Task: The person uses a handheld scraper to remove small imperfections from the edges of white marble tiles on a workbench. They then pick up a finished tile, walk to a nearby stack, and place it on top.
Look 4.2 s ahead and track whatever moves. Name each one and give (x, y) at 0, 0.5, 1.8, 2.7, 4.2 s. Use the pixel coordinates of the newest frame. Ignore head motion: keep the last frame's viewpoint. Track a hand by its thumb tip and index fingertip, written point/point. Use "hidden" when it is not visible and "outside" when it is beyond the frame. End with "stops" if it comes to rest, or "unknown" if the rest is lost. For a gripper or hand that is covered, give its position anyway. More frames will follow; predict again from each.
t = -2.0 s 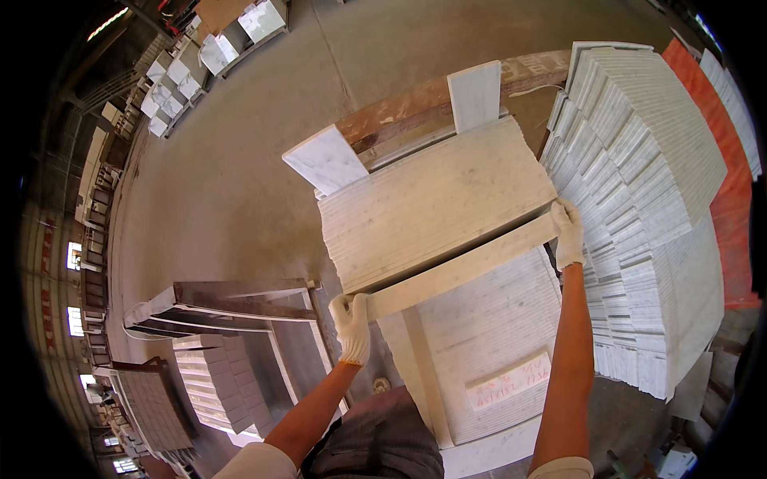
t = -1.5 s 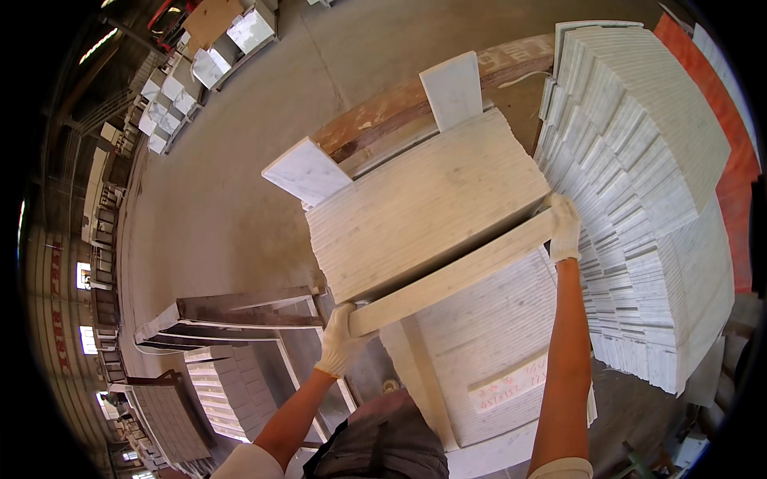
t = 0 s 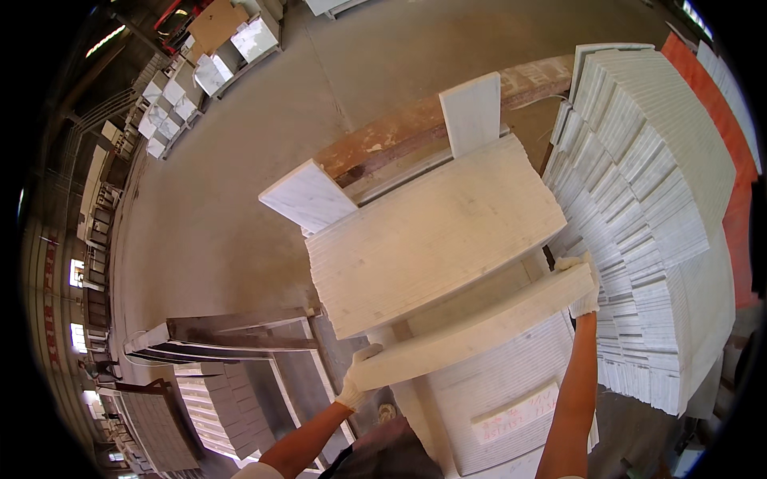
bundle of white marble tiles: (477, 334) (447, 394) outside outside hidden
left hand: (390, 373)/(382, 353) (353, 414)/(355, 391) outside outside unknown
right hand: (591, 256)/(565, 264) (577, 338)/(557, 333) outside outside unknown

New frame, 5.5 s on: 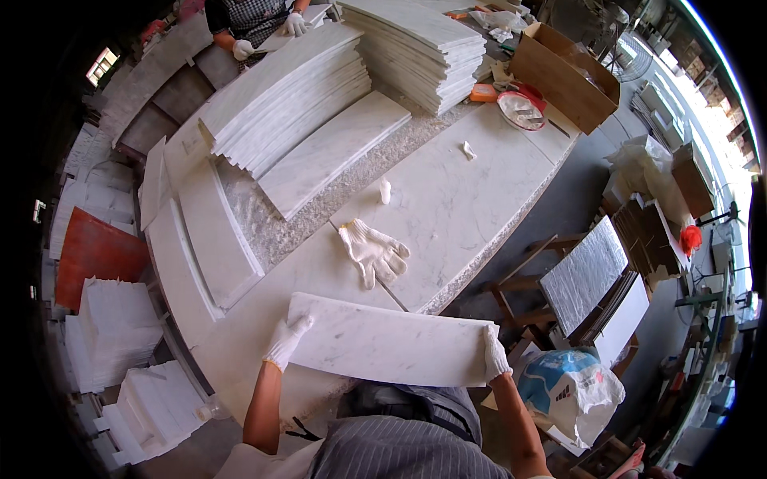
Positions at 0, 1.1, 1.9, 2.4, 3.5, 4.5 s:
bundle of white marble tiles: (391, 344) (395, 353) (417, 356) (407, 361) (393, 351) (397, 357)
small white plastic bottle: (385, 192) (393, 182) (505, 141) stops
small white scrap: (467, 151) (467, 151) (483, 133) (427, 137) (426, 129) (426, 129)
spare white work gloves: (374, 251) (374, 251) (374, 251) (374, 251) (469, 209) (495, 179)
left hand: (311, 320)/(305, 317) (403, 191)/(393, 186) (495, 155)/(483, 139) (423, 130)/(407, 122) (457, 216)/(456, 201) (490, 195)/(491, 187)
right hand: (488, 328)/(475, 334) (479, 342)/(471, 349) (472, 345)/(466, 349) stops

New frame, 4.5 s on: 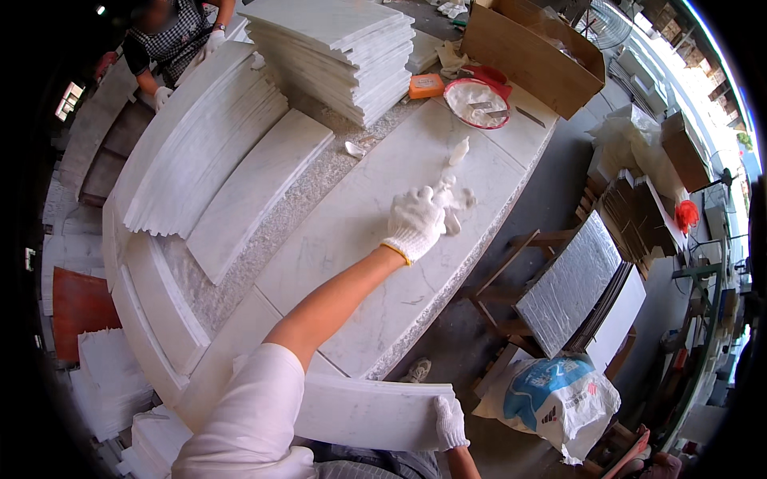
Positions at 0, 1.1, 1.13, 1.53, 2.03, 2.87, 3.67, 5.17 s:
bundle of white marble tiles: (357, 412) (342, 394) (340, 392) (336, 401) (340, 394) (378, 327) (387, 267) (389, 253)
spare white work gloves: (448, 204) (231, 290) (228, 294) (224, 317) stops
left hand: (443, 224)/(444, 213) (246, 312)/(239, 290) (242, 312)/(233, 291) (241, 355)/(228, 344) (250, 370)/(252, 365) (250, 374)/(260, 364) (260, 346)/(283, 328) (247, 346)/(251, 310)
right hand: (437, 398)/(437, 399) (445, 381)/(439, 382) (445, 381)/(439, 381) (447, 374)/(443, 370) (447, 372)/(443, 365) (520, 228)/(494, 232) (504, 158)/(485, 171) (505, 162)/(477, 159)

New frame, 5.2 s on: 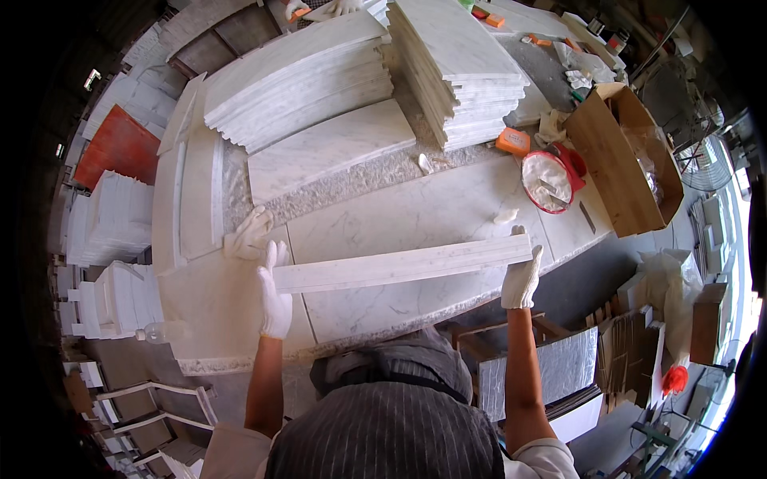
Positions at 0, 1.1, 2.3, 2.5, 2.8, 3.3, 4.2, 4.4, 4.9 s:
small white plastic bottle: (506, 217) (506, 217) (503, 220) (534, 230) (557, 233) (565, 234) stops
left hand: (255, 268)/(274, 242) (273, 265)/(277, 252) (389, 288)/(372, 252) (388, 289)/(372, 253) (389, 290)/(371, 253) (396, 286)/(376, 251) (331, 295)/(311, 253) (323, 296)/(303, 257) (326, 296)/(305, 257)
right hand: (540, 247)/(521, 230) (532, 243)/(518, 229) (500, 229)/(502, 213) (524, 231)/(532, 223) (556, 233)/(563, 231) (562, 240)/(574, 233) (529, 256)/(526, 253) stops

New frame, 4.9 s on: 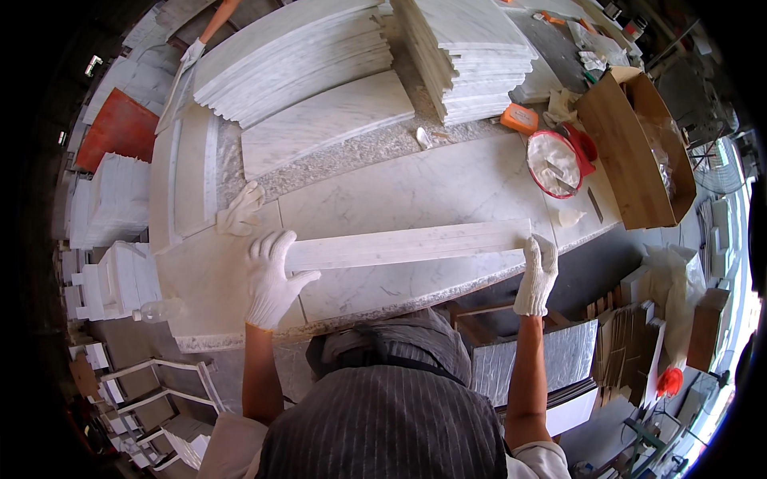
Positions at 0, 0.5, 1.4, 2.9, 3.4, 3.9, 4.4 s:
left hand: (313, 275)/(291, 236) (351, 276)/(337, 230) (358, 271)/(345, 229) (367, 272)/(372, 245) (371, 272)/(373, 246) stops
right hand: (533, 242)/(530, 237) (531, 242)/(528, 237) (530, 241)/(526, 236) (519, 237)/(527, 213) (518, 237)/(524, 217) (518, 233)/(525, 218) (520, 240)/(525, 239)

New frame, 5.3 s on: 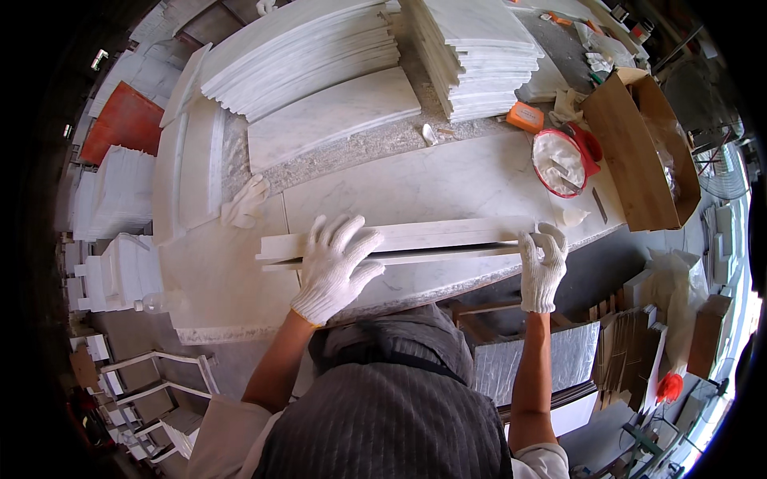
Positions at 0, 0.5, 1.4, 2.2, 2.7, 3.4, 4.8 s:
bundle of white marble tiles: (401, 239) (400, 240) (368, 245) (384, 247) (381, 247) (393, 248) (400, 237)
single white marble tile: (395, 255) (353, 254) (318, 260) (271, 266) (220, 253) (345, 183) (404, 225)
left hand: (379, 269)/(376, 239) (381, 267)/(377, 240) (266, 270)/(260, 257) (255, 270)/(250, 265) (196, 269)/(200, 262) (311, 190)/(300, 179) (370, 263)/(368, 218)
right hand: (524, 239)/(530, 239) (444, 270)/(460, 250) (467, 258)/(470, 214) (466, 256)/(475, 224) (465, 256)/(475, 221) (459, 262)/(476, 228) (509, 223)/(542, 191)

